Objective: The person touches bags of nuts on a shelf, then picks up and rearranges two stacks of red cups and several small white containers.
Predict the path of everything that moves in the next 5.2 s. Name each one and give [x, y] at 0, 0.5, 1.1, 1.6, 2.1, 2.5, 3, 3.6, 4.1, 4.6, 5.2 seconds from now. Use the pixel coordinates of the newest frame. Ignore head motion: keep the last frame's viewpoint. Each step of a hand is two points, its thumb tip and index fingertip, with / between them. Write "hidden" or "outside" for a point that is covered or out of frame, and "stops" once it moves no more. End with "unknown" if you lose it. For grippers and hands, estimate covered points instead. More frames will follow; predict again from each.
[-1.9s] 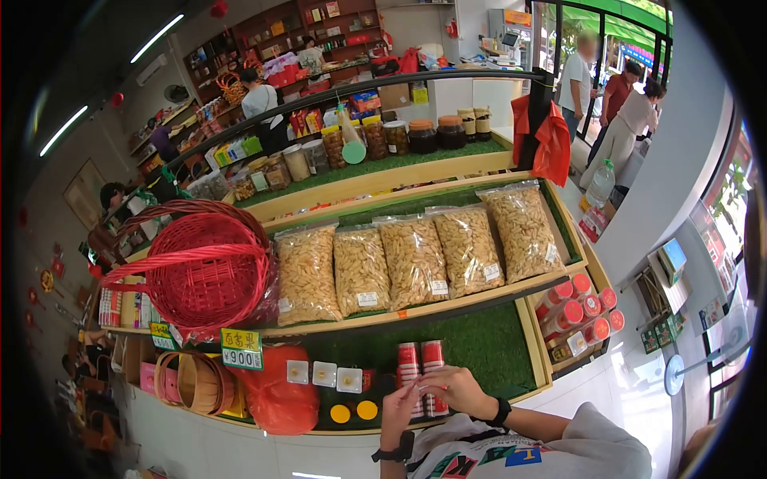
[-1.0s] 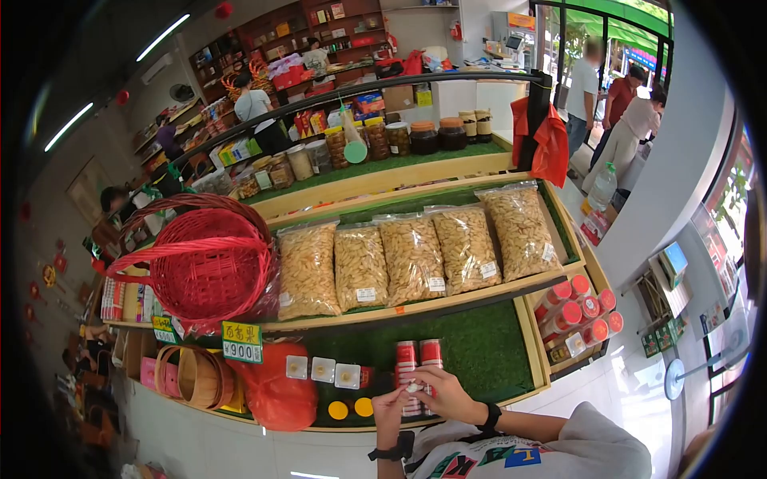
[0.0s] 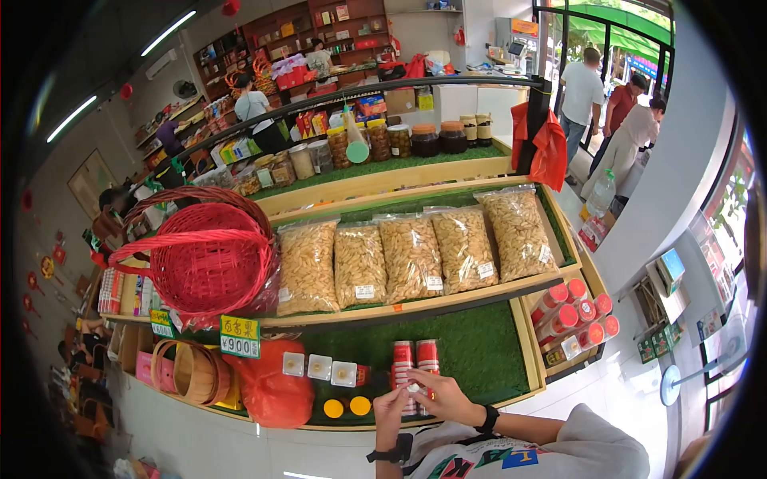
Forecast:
left hand: [406, 392]/[409, 383] [412, 390]/[410, 377] [411, 391]/[408, 388] [417, 393]/[414, 390] [414, 391]/[411, 389] [417, 392]/[415, 388] [418, 391]/[416, 388] [419, 393]/[417, 378] [412, 389]/[409, 377] [397, 390]/[388, 380] [368, 414]/[361, 399]
right hand: [415, 395]/[409, 380] [418, 397]/[413, 386] [419, 394]/[407, 376] [425, 393]/[407, 368] [425, 391]/[408, 367] [426, 392]/[402, 369] [425, 394]/[400, 366] [421, 400]/[394, 377] [418, 402]/[392, 382] [427, 382]/[421, 376] [444, 407]/[444, 409]

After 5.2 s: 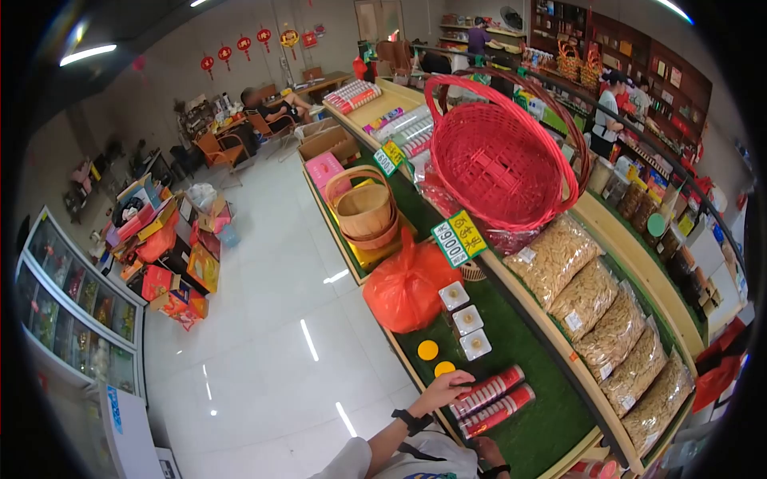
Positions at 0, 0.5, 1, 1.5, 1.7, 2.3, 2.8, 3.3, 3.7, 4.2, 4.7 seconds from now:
sleeve of red paper cups: [497, 411] [497, 411] [497, 411] [499, 411] [497, 410] [514, 415] [529, 417] [506, 415] [515, 410] [508, 415] [505, 416]
left hand: [461, 391]/[473, 378] [465, 400]/[474, 393] [460, 413]/[465, 404] [476, 423]/[483, 412] [480, 423]/[485, 416] [496, 431]/[507, 416] [509, 435]/[524, 409] [493, 431]/[502, 414] [499, 426]/[505, 408] [480, 433]/[495, 420] [473, 438]/[487, 422]
right hand: [477, 441]/[473, 441] [480, 464]/[480, 456] [493, 438]/[486, 437] [488, 416]/[495, 425] [475, 420]/[484, 429] [504, 421]/[498, 425] [526, 430]/[525, 427] [502, 423]/[497, 429] [506, 423]/[507, 424] [492, 458]/[500, 453] [490, 455]/[497, 445]

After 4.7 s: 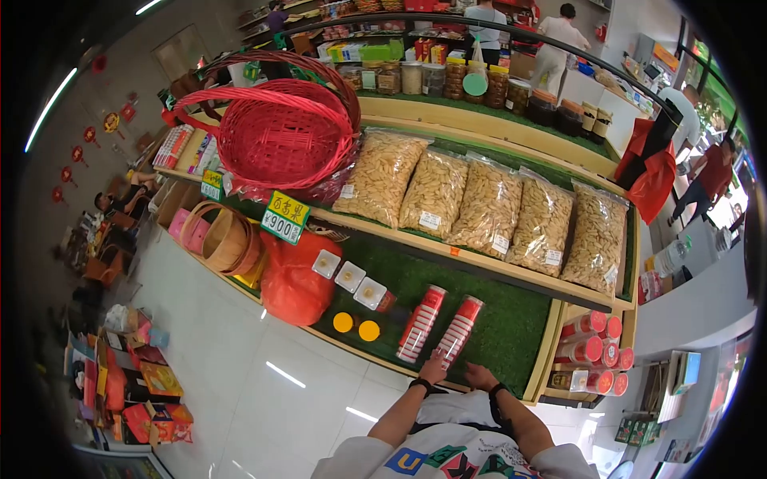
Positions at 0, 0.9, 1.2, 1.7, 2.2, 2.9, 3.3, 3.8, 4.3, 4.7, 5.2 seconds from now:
sleeve of red paper cups: [457, 333] [457, 332] [458, 332] [458, 335] [471, 340] [466, 339] [472, 341] [469, 339] [473, 342] stops
left hand: [441, 370]/[442, 349] [448, 375]/[444, 353] [449, 376]/[446, 350] [452, 377]/[446, 358] [474, 383]/[476, 369] [465, 389]/[460, 357] [475, 394]/[471, 364] [472, 387]/[465, 373] [484, 390]/[477, 374] [560, 386]/[574, 371] [546, 385]/[555, 371]
right hand: [465, 375]/[467, 363] [476, 389]/[474, 388] [477, 388]/[476, 387] [495, 396]/[492, 393] [537, 413]/[533, 411] [534, 410]/[530, 409] [537, 408]/[531, 410] [536, 412]/[531, 413] [547, 419]/[543, 410] [575, 394]/[575, 389] [549, 387]/[552, 381]

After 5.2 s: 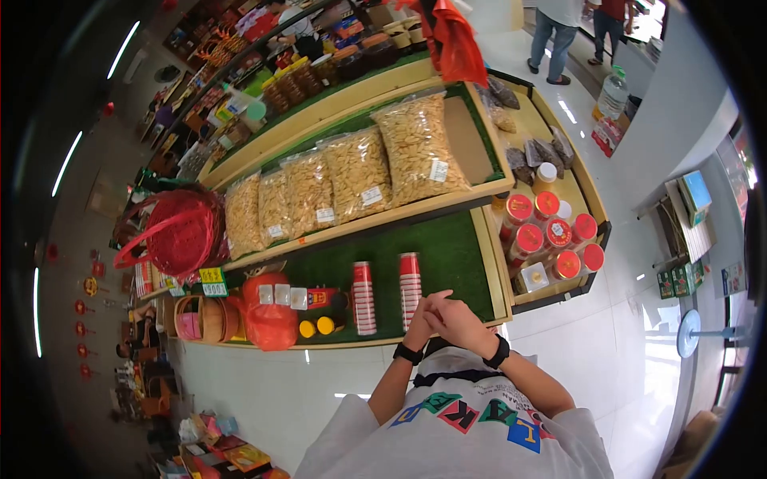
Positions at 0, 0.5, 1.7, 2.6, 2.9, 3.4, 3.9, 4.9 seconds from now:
left hand: [449, 309]/[451, 291] [406, 311]/[406, 303] [384, 315]/[383, 304] [383, 324]/[390, 315] [384, 322]/[390, 313] [395, 313]/[402, 303] [397, 314]/[405, 304] [388, 313]/[393, 310]
right hand: [427, 315]/[433, 307] [371, 320]/[373, 309] [352, 325]/[357, 316] [356, 327]/[362, 319] [354, 327]/[365, 324] [365, 316]/[376, 311] [369, 318]/[378, 314] [358, 333]/[365, 320]

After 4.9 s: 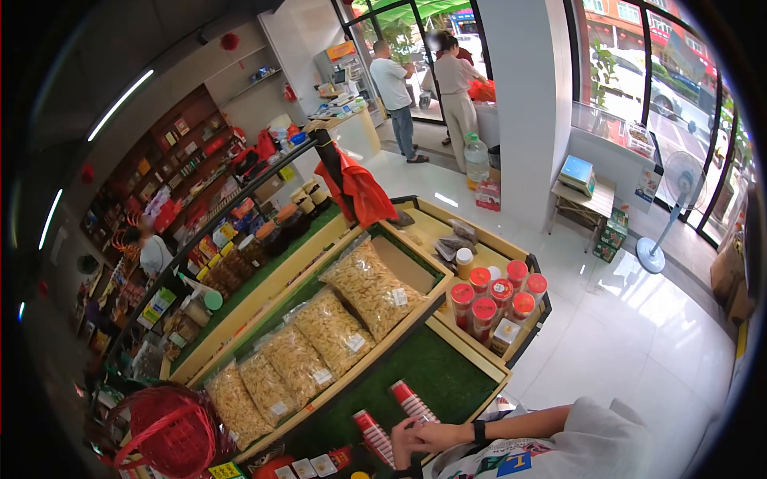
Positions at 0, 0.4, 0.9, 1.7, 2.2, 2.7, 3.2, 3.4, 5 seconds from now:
left hand: [420, 424]/[421, 420] [422, 424]/[423, 417] [420, 428]/[418, 422] [415, 433]/[412, 429] [415, 432]/[412, 427] [415, 431]/[411, 426] [407, 428]/[402, 423] [406, 429]/[401, 422] [421, 437]/[419, 432]
right hand: [410, 449]/[407, 438] [411, 448]/[411, 437] [410, 458]/[408, 448] [407, 465]/[409, 458] [406, 459]/[405, 448] [408, 464]/[410, 462] [400, 459]/[397, 452] [402, 460]/[402, 454] outside

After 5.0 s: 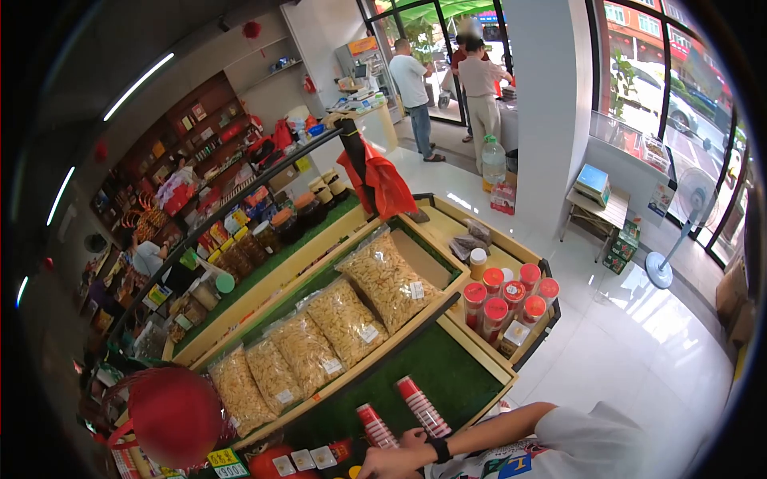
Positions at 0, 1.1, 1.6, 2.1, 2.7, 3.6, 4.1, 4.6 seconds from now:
sleeve of red paper cups: [380, 432] [365, 441] [362, 442] [364, 439] stops
left hand: [424, 435]/[423, 429] [410, 449]/[406, 444] [415, 438]/[402, 428] [404, 442]/[390, 429] [408, 446]/[402, 438] stops
right hand: outside outside [426, 424]/[431, 423] [431, 434]/[424, 419] [436, 433]/[426, 418] stops

